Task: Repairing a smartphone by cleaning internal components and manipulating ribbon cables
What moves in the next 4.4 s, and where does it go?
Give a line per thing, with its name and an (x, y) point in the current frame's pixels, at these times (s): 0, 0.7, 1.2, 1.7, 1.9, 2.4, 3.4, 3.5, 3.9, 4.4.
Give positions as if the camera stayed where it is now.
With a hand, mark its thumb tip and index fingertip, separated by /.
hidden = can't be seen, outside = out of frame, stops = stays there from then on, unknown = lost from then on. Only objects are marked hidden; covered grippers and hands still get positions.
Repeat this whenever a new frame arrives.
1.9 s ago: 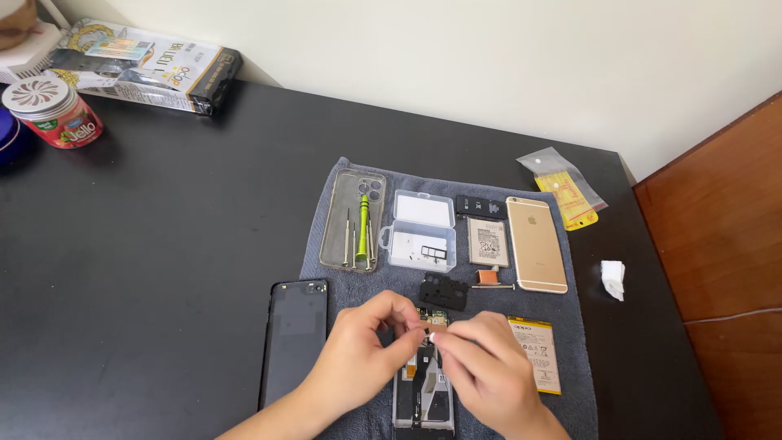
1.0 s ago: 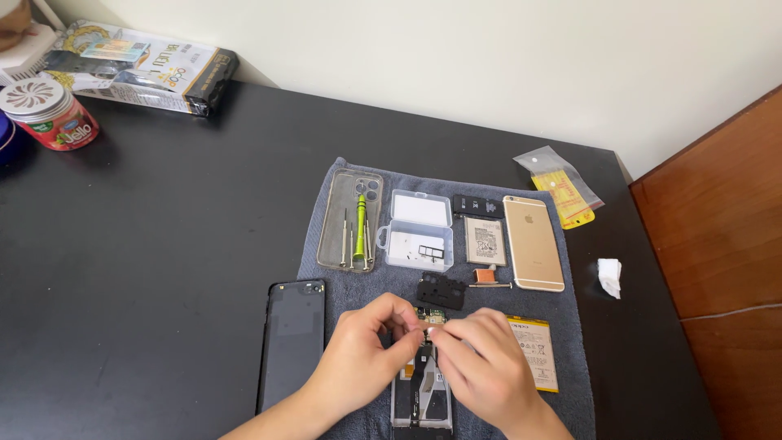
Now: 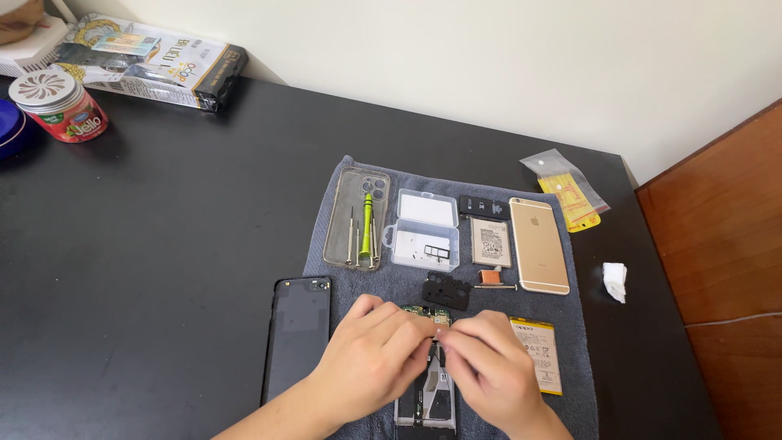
white cleaning tissue: (439, 334) (446, 360) (450, 367) (460, 375) (461, 376) (456, 370) (458, 381) (458, 382) (473, 366) (447, 370)
tiny phone camera module: hidden hidden hidden (442, 346) (443, 348) (441, 344) (443, 362) (442, 363) (442, 355) (440, 353)
left hand: (427, 334)/(435, 328) (430, 341)/(434, 338) (436, 345)/(435, 343) (439, 352)/(433, 344) (438, 352)/(435, 343) (438, 353)/(428, 348) (450, 371)/(458, 357) (450, 374)/(457, 361) (444, 363)/(446, 346) (446, 361)/(438, 350)
right hand: (448, 339)/(443, 337) (446, 340)/(437, 335) (447, 346)/(439, 343) (454, 356)/(450, 356) (456, 358)/(449, 356) (454, 353)/(447, 350) (457, 364)/(464, 364) (456, 365)/(463, 363) (472, 349)/(472, 341) (453, 357)/(447, 353)

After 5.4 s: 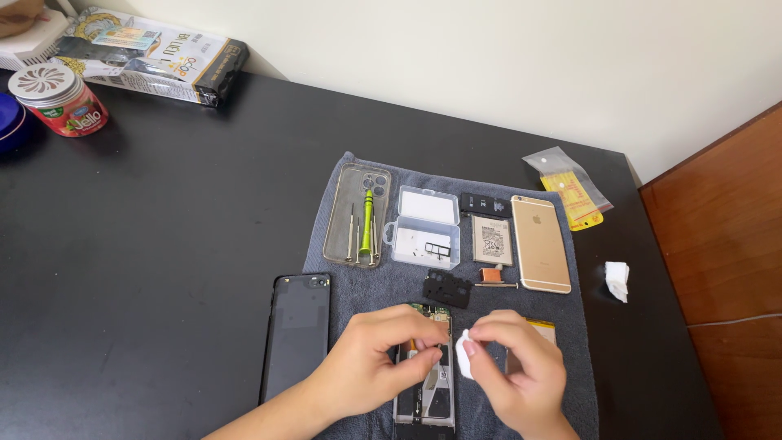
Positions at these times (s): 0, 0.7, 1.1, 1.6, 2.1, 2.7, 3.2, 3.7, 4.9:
white cleaning tissue: (464, 356) (472, 350) (443, 342) (451, 351) (443, 345) (443, 347) (441, 349) (440, 359) (439, 354)
left hand: (439, 353)/(448, 345) (437, 349)/(444, 332) (442, 354)/(442, 337) (434, 341)/(434, 328) (432, 346)/(430, 335) (436, 346)/(430, 336) (436, 346)/(430, 335) (434, 342)/(432, 339) (426, 333)/(427, 330)
right hand: (469, 341)/(470, 338) (481, 332)/(479, 332) (445, 360)/(442, 348) (460, 354)/(465, 357) (453, 347)/(454, 352) (456, 342)/(449, 340) (453, 342)/(446, 344) (450, 349)/(444, 351) (450, 350)/(442, 345)

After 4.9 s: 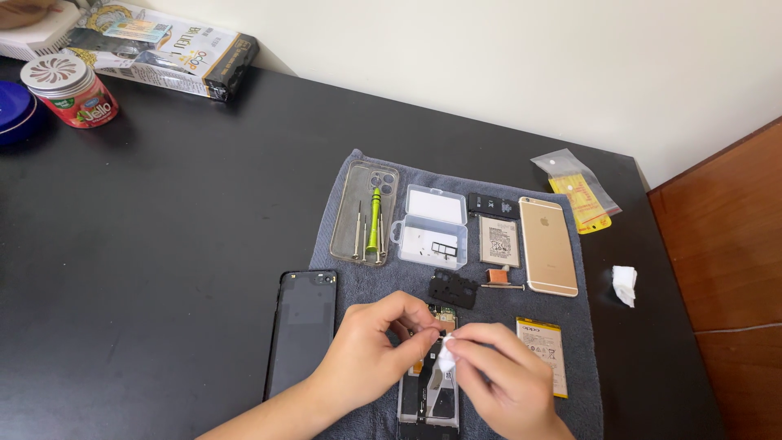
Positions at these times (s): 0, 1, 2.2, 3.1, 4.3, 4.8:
white cleaning tissue: (446, 354) (447, 348) (462, 336) (452, 353) (448, 333) (447, 333)
left hand: (434, 333)/(435, 330) (432, 333)/(434, 330) (445, 356)/(473, 343) (435, 339)/(442, 318) (431, 332)/(436, 312) (430, 331)/(435, 311)

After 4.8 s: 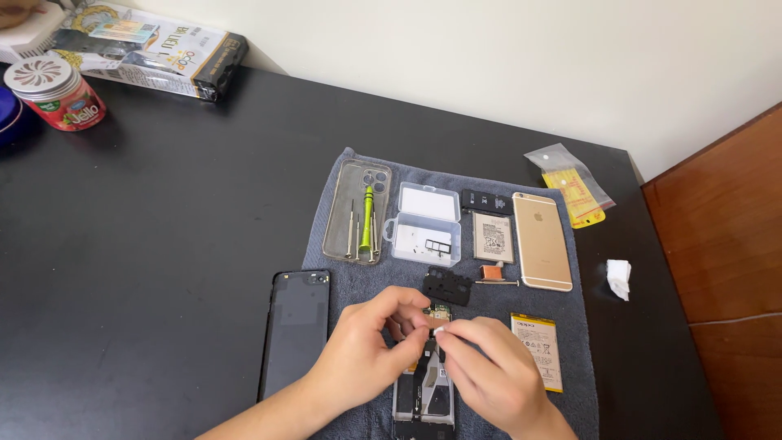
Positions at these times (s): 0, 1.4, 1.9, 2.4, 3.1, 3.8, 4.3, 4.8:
white cleaning tissue: (439, 331) (445, 325) (462, 354) (483, 320) (464, 309) (463, 310) hidden hidden
tiny phone camera module: (431, 331) (438, 330) (437, 333) hidden hidden (433, 329) (432, 330) (436, 311)
left hand: (422, 330)/(427, 310) (426, 336)/(434, 314) (428, 335)/(432, 315) (408, 308)/(414, 288) (428, 336)/(439, 315) (429, 335)/(434, 308) (427, 334)/(426, 309) (429, 350)/(420, 293)
right hand: (451, 343)/(443, 336) (459, 330)/(450, 332) (461, 346)/(462, 338) (477, 324)/(478, 298) (437, 336)/(432, 332) (441, 332)/(438, 331) (436, 335)/(436, 324) (440, 321)/(435, 308)

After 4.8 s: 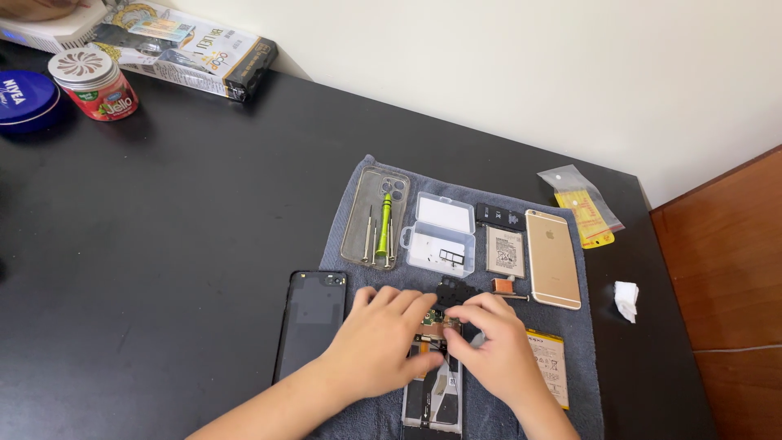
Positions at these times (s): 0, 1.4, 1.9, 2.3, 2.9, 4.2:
left hand: (440, 357)/(433, 301) (428, 358)/(437, 300) (427, 359)/(437, 300) (426, 358)/(437, 298) (427, 356)/(435, 299) (425, 341)/(419, 322)

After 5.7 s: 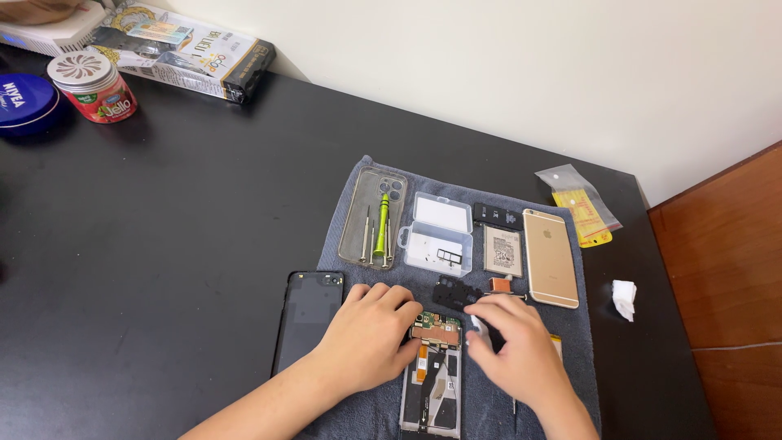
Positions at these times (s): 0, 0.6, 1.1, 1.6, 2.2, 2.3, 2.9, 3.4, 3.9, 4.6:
black plastic motherboard cover: (457, 293) (457, 293) (457, 293) (453, 295) (439, 316) (437, 322) (435, 331) stops
left hand: (417, 337)/(409, 321) (416, 347)/(423, 303) (410, 342)/(422, 302) (405, 327)/(416, 293) (427, 331)/(430, 292) (425, 337)/(433, 303) (414, 340)/(423, 320) (393, 320)/(398, 315) (414, 334)/(411, 318) (414, 333)/(411, 330)
right hand: (473, 335)/(465, 314) (478, 322)/(481, 310) (508, 331)/(487, 310) (463, 315)/(465, 294) (454, 336)/(458, 316) (452, 342)/(454, 323) (446, 349)/(444, 327) (444, 348)/(439, 331) stops

